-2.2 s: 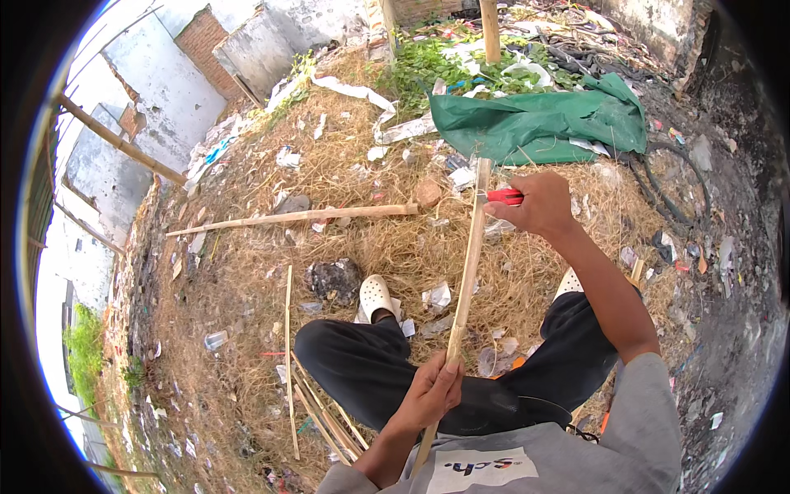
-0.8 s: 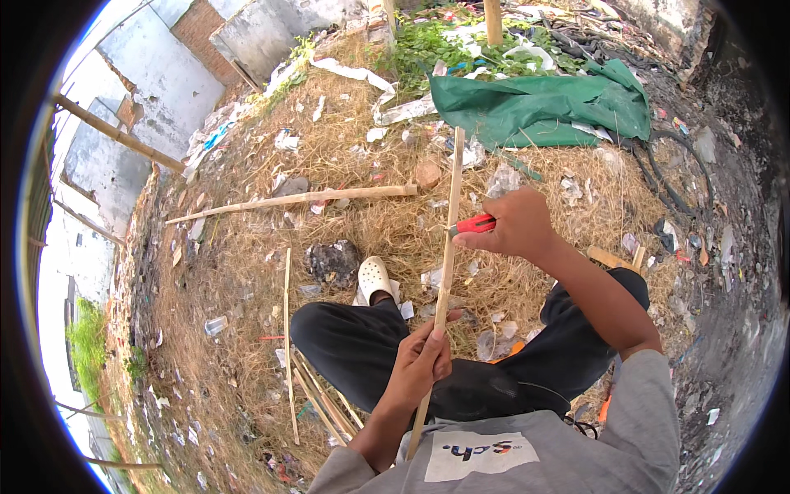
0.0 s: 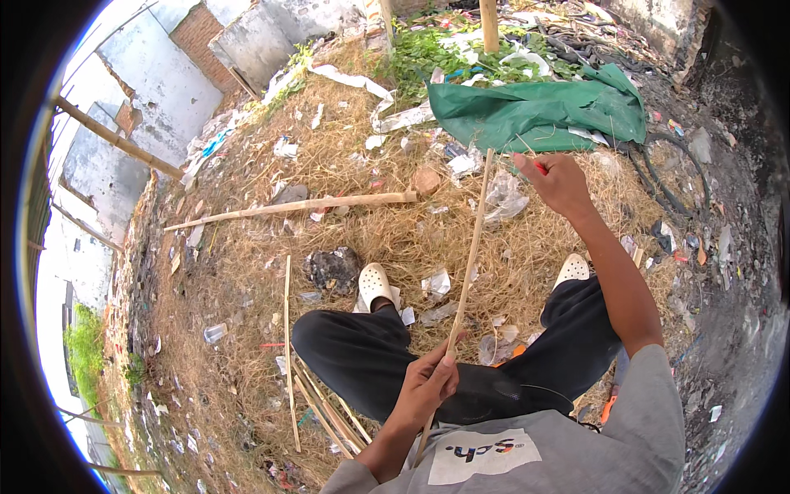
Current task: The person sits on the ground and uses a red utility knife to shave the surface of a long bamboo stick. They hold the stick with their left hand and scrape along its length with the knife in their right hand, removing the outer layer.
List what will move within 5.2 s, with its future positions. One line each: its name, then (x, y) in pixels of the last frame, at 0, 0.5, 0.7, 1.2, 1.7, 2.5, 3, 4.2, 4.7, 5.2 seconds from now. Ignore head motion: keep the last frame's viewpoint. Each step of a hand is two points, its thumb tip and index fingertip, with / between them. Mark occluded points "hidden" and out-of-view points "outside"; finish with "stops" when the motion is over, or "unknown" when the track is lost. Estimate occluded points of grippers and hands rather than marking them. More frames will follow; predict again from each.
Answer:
long bamboo stick: (462, 309) (442, 297) (442, 296) (464, 318) (445, 307) (443, 303) (474, 321) (447, 307) (475, 320) (440, 304)
red utility knife: (538, 167) (471, 258) (465, 285) (508, 167) (484, 259) (475, 241) (549, 155) (477, 243) (520, 155) (506, 200)
left hand: (451, 353)/(461, 334) (439, 331)/(440, 308) (439, 333)/(439, 311) (455, 363)/(457, 341) (434, 343)/(450, 326) (439, 341)/(443, 319) (453, 376)/(466, 359) (440, 346)/(447, 325) (453, 371)/(467, 355) (423, 344)/(451, 334)
right hand: (512, 163)/(543, 188) (456, 287)/(498, 258) (457, 302)/(497, 270) (487, 181)/(529, 182) (469, 283)/(511, 258) (459, 265)/(503, 242) (522, 151)/(550, 174) (463, 269)/(506, 241) (500, 161)/(536, 167) (484, 216)/(523, 216)

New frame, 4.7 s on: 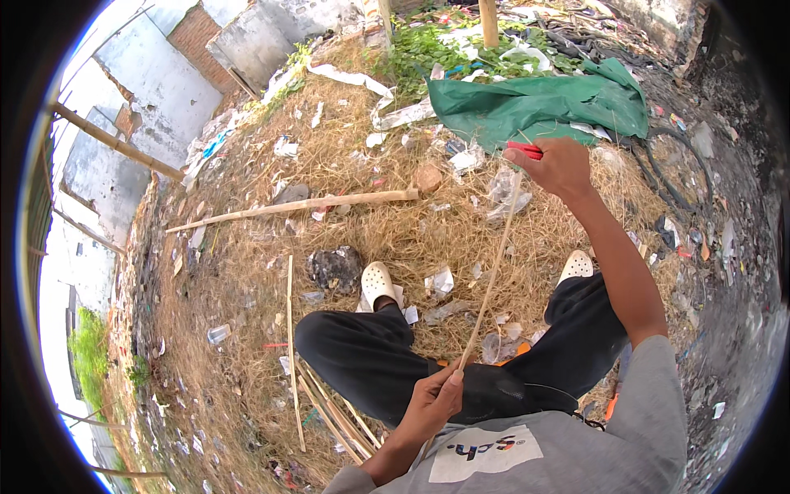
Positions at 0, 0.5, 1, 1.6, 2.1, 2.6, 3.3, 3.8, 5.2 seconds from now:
long bamboo stick: (480, 319) (444, 302) (455, 301) (453, 310) (445, 308) (449, 309) (493, 335) (443, 305) (457, 312)
red utility knife: (525, 151) (511, 197) (479, 260) (477, 276) (474, 273) (479, 246) (559, 128) (471, 276) (487, 240)
left hand: (458, 371)/(472, 354) (427, 344)/(455, 333) (442, 338)/(462, 325) (447, 352)/(456, 331) (445, 350)/(441, 326) (447, 351)/(444, 327) (461, 386)/(470, 366) (431, 338)/(456, 326) (449, 357)/(462, 341)
right hand: (504, 157)/(541, 163) (488, 214)/(528, 213) (467, 286)/(510, 258) (466, 293)/(511, 262) (462, 298)/(504, 268) (465, 271)/(505, 243) (535, 126)/(567, 150) (460, 301)/(504, 270) (470, 262)/(514, 245)

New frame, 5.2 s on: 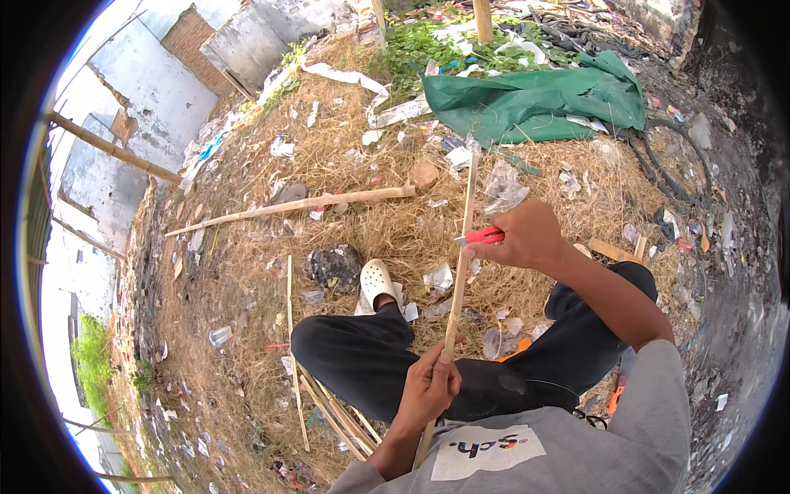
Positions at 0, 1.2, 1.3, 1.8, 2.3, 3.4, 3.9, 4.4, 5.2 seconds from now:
long bamboo stick: (456, 309) (449, 310) (448, 308) (489, 325) (449, 312) (488, 279) (472, 272) (457, 263) (450, 278)
red utility knife: (484, 236) (475, 254) (474, 247) (533, 140) (486, 217) (551, 133) (525, 139) (493, 215) (481, 238)
left hand: (448, 354)/(461, 338) (443, 354)/(454, 337) (443, 353)/(454, 336) (466, 385)/(481, 375) (440, 338)/(460, 333) (452, 341)/(475, 327) (460, 319)/(466, 298) (456, 321)/(446, 295) (454, 333)/(442, 308)
right hand: (467, 259)/(512, 240) (463, 278)/(505, 250) (464, 272)/(506, 243) (508, 142)/(541, 153) (461, 234)/(475, 240) (527, 120)/(521, 137) (506, 142)/(518, 169) (473, 242)/(515, 226) (466, 262)/(506, 240)

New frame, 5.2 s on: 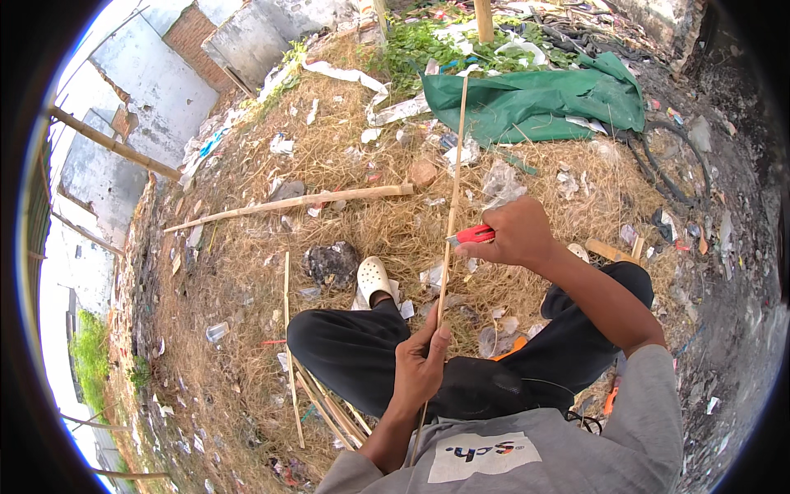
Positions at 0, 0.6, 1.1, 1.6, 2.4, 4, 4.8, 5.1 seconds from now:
long bamboo stick: (444, 274) (484, 306) (443, 267) (454, 267) (453, 270) (463, 284) (456, 283) (480, 287)
red utility knife: (475, 235) (566, 107) (467, 249) (482, 209) (487, 215) (497, 190) (486, 218) (518, 152)
left hand: (447, 329)/(436, 305) (463, 368)/(463, 346) (444, 317)/(434, 291) (452, 330)/(442, 303) (446, 342)/(439, 314) (445, 376)/(440, 352) (444, 373)/(440, 347) (450, 387)/(446, 360)
right hand: (460, 258)/(501, 236) (546, 101)/(571, 128) (454, 272)/(496, 248) (469, 232)/(508, 207) (472, 238)/(511, 218) (480, 218)/(518, 212) (473, 242)/(508, 222) (490, 177)/(525, 177)

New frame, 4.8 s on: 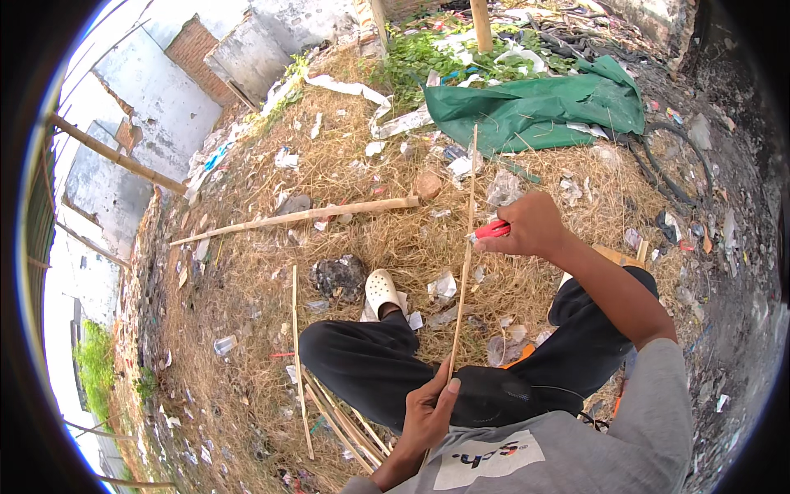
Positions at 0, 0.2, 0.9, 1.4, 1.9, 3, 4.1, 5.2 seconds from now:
long bamboo stick: (463, 294) (487, 297) (490, 299) (459, 301) (450, 286) (457, 293) (465, 295) (457, 299)
red utility knife: (491, 230) (520, 163) (524, 162) (544, 166) (507, 224) (484, 231) (493, 226) (490, 246)
left hand: (454, 383)/(448, 358) (460, 396)/(455, 370) (464, 404)/(460, 376) (441, 385)/(451, 363) (430, 344)/(450, 354) (445, 342)/(455, 369) (444, 362)/(456, 388) (437, 378)/(445, 402)
right hand: (479, 253)/(513, 233) (494, 189)/(528, 187) (504, 178)/(538, 179) (523, 166)/(557, 190) (496, 247)/(529, 236) (472, 233)/(510, 215) (478, 247)/(513, 226) (476, 263)/(511, 242)

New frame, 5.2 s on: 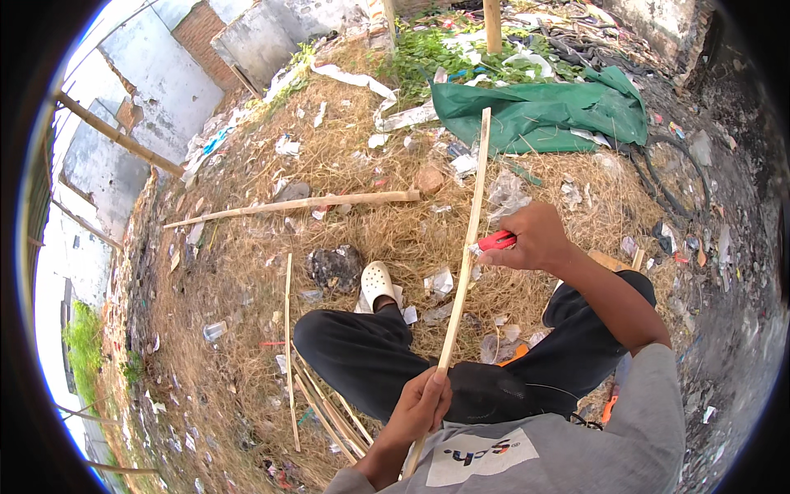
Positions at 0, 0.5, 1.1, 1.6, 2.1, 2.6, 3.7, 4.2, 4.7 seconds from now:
long bamboo stick: (462, 291) (472, 291) (488, 304) (471, 292) (479, 297) (487, 309) (475, 299) (491, 307) (464, 301)
red utility knife: (496, 241) (510, 206) (578, 145) (517, 202) (525, 189) (585, 140) (508, 239) (543, 163) (521, 216)
left hand: (439, 371)/(445, 396) (445, 373)/(448, 400) (453, 396)/(453, 416) (446, 383)/(448, 403) (447, 388)/(450, 411) (442, 403)/(446, 426) (442, 389)/(448, 416) (447, 401)/(452, 425) (432, 388)/(440, 413)
right hand: (483, 257)/(517, 239) (491, 225)/(528, 215) (555, 134)/(577, 165) (495, 227)/(532, 219) (508, 200)/(540, 195) (559, 132)/(576, 159) (495, 252)/(532, 236) (523, 175)/(552, 179) (506, 227)/(529, 220)

